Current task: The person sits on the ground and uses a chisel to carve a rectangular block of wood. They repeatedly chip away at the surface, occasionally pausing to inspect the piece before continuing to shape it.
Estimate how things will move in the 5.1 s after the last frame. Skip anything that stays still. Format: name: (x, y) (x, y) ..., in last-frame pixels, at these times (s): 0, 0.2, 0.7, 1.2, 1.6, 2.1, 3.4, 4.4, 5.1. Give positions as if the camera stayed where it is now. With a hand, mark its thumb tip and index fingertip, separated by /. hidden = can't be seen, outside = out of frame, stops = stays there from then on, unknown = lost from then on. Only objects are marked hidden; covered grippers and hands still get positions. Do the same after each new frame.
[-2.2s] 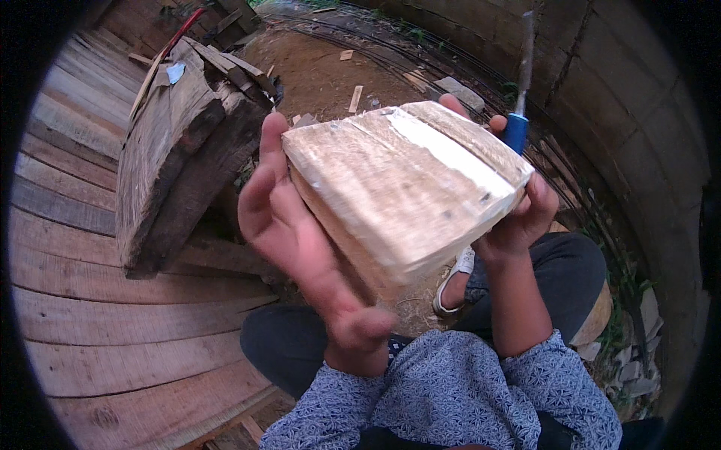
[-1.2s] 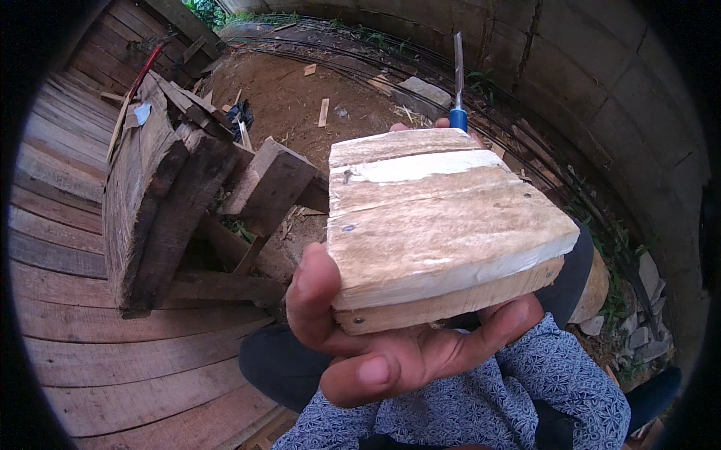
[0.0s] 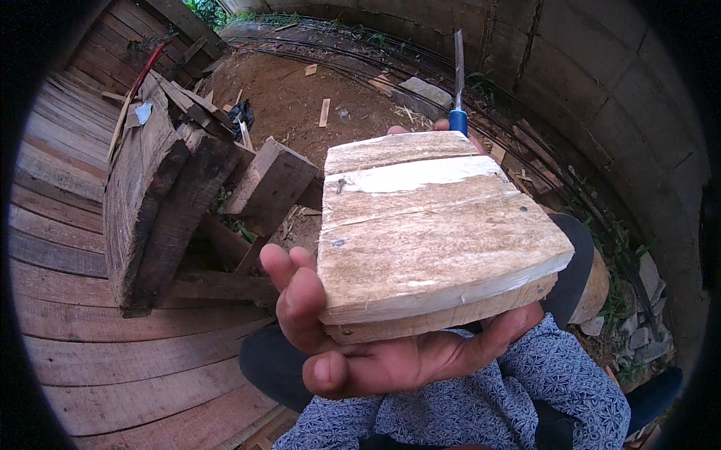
rectangular wooden block: (434, 228) (433, 229) (465, 198) (463, 196) (458, 194) (359, 179) (382, 232) stops
blue-handled chisel: (458, 101) (456, 100) (453, 110) (413, 123) (418, 121) (496, 117) (405, 211) stops
left hand: (504, 300)/(309, 370) (532, 287)/(306, 386) (550, 285)/(564, 279) (559, 271)/(574, 247) (557, 275)/(569, 253) (274, 221)/(262, 184) (377, 233)/(357, 220) (376, 227)/(367, 225) (368, 226)/(360, 209)
right hand: (474, 151)/(433, 140) (468, 151)/(428, 141) (464, 163)/(432, 157) (461, 164)/(435, 159) (462, 163)/(435, 157) (457, 135)/(457, 133) (399, 234)/(408, 230) (392, 233)/(403, 231) (392, 232)/(404, 231)

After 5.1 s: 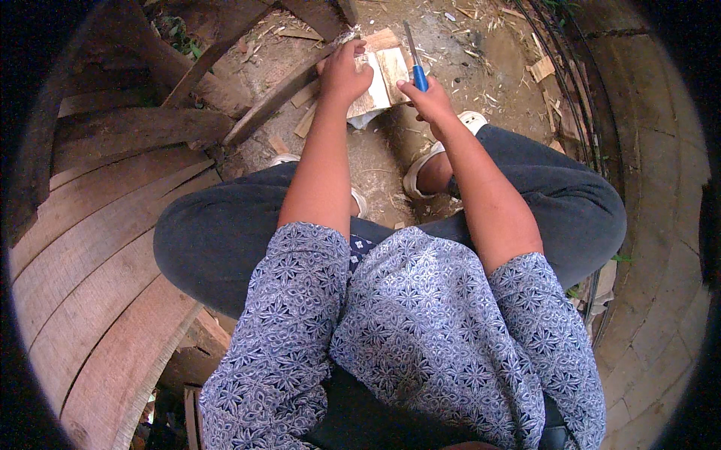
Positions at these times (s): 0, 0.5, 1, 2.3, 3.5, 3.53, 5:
rectangular wooden block: (379, 81) (377, 82) (368, 77) (356, 67) (366, 66) (365, 66) (351, 63)
blue-handled chisel: (417, 64) (417, 64) (425, 60) (414, 54) (400, 84) (399, 84) (396, 76)
left hand: (364, 66)/(362, 42) (361, 68)/(362, 52) (351, 73)/(321, 62) (350, 77)/(311, 71) (385, 76)/(335, 54) (384, 78)/(332, 56) (643, 348)/(646, 347)
right hand: (396, 83)/(409, 87) (395, 82)/(408, 86) (407, 74)/(416, 84) (401, 68)/(404, 78) (408, 101)/(409, 85) (407, 101)/(408, 86) (403, 91)/(400, 76)

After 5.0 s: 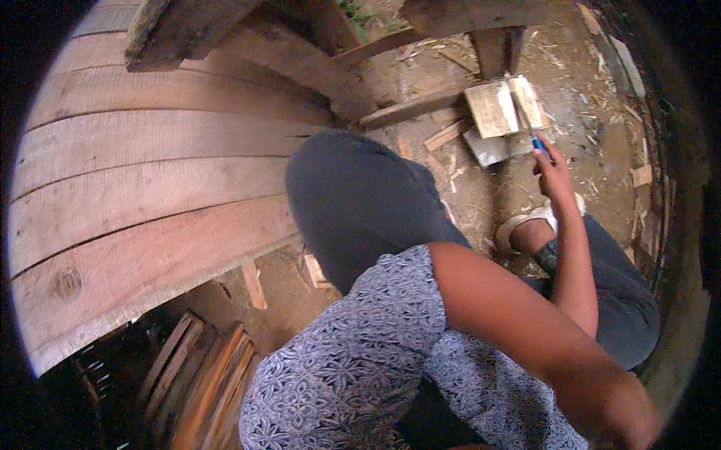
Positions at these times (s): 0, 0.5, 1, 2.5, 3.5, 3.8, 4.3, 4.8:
blue-handled chisel: (533, 135) (533, 132) (534, 135) (546, 117) (545, 120) (547, 148) (543, 139) (543, 127)
right hand: (534, 151)/(536, 137) (536, 148)/(537, 134) (536, 150)/(537, 133) (560, 158)/(561, 157) (554, 154)/(556, 143) (553, 158)/(552, 146) (544, 152)/(550, 145) (547, 141)/(552, 136)

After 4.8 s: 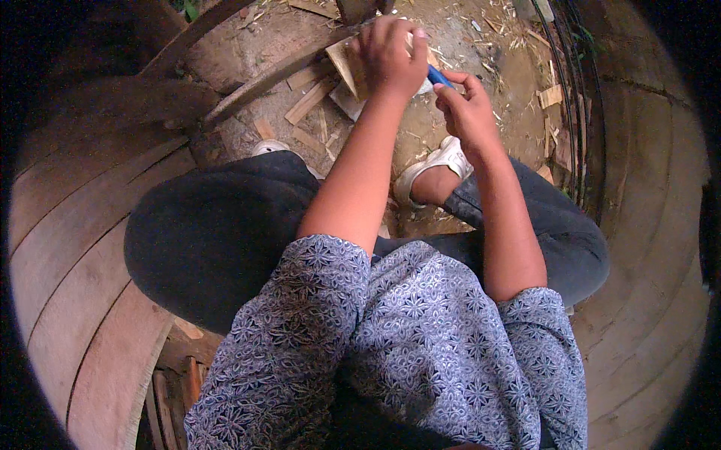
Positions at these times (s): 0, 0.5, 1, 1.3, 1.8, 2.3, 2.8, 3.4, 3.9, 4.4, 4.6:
rectangular wooden block: (360, 58) (377, 53) (374, 50) (371, 43) stops
blue-handled chisel: (428, 69) (442, 70) (419, 85) (408, 87) (399, 88) (396, 71) (394, 72) (395, 74) (403, 73) (395, 54) (406, 65)
left hand: (426, 37)/(412, 31) (390, 85)/(351, 31) (388, 73)/(358, 27) (388, 60)/(377, 64) (387, 60)/(405, 72) (381, 44)/(399, 56) (381, 44)/(399, 57) (380, 46)/(401, 60) (390, 44)/(408, 60) (383, 30)/(405, 47) (392, 39)/(411, 56)
right hand: (437, 85)/(441, 76) (456, 92)/(457, 82) (431, 108)/(434, 100) (419, 113)/(422, 99) (412, 112)/(410, 105) (406, 87)/(407, 78) (407, 90)/(405, 86) (407, 90)/(407, 82) (416, 90)/(414, 84) (411, 70)/(410, 66) (421, 82)/(420, 78)

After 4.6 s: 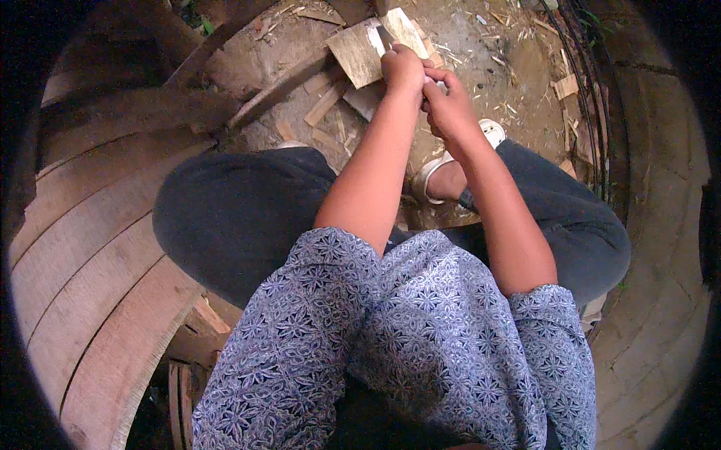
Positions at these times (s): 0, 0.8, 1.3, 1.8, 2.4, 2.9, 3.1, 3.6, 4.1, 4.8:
left hand: (394, 40)/(417, 54) (385, 39)/(408, 51) (385, 38)/(409, 55) (391, 31)/(413, 44) (394, 39)/(409, 48) (389, 32)/(410, 45) (383, 29)/(403, 42) (352, 43)/(321, 45) stops
right hand: (423, 77)/(423, 74) (414, 82)/(413, 82) (413, 77)/(414, 71) (423, 65)/(423, 62) (426, 71)/(426, 67) (425, 70)/(426, 66) (417, 72)/(419, 67) (418, 76)/(414, 62) (416, 81)/(413, 70) (421, 79)/(418, 69)

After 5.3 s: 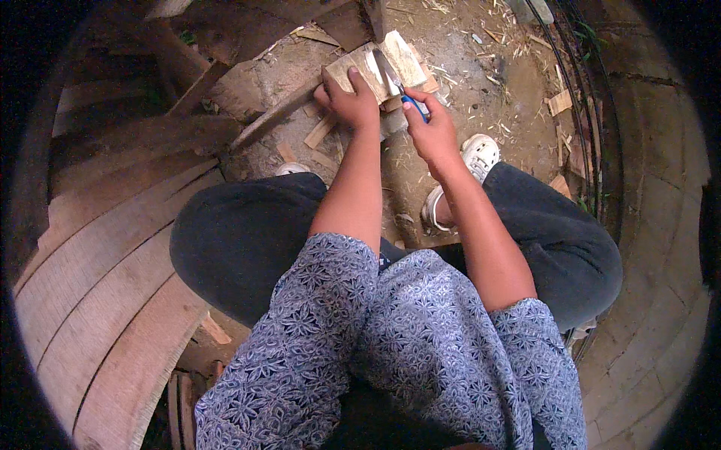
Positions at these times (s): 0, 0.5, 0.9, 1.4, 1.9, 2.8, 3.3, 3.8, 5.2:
blue-handled chisel: (402, 93) (410, 92) (399, 83) (407, 84) (399, 78) (398, 81) (407, 86) (408, 85) (411, 96)
right hand: (405, 100)/(405, 90) (415, 101)/(414, 92) (402, 93)/(402, 83) (411, 93)/(410, 85) (402, 86)/(404, 74) (402, 91)/(402, 78) (412, 95)/(408, 85) (415, 95)/(411, 85) (420, 107)/(415, 95)

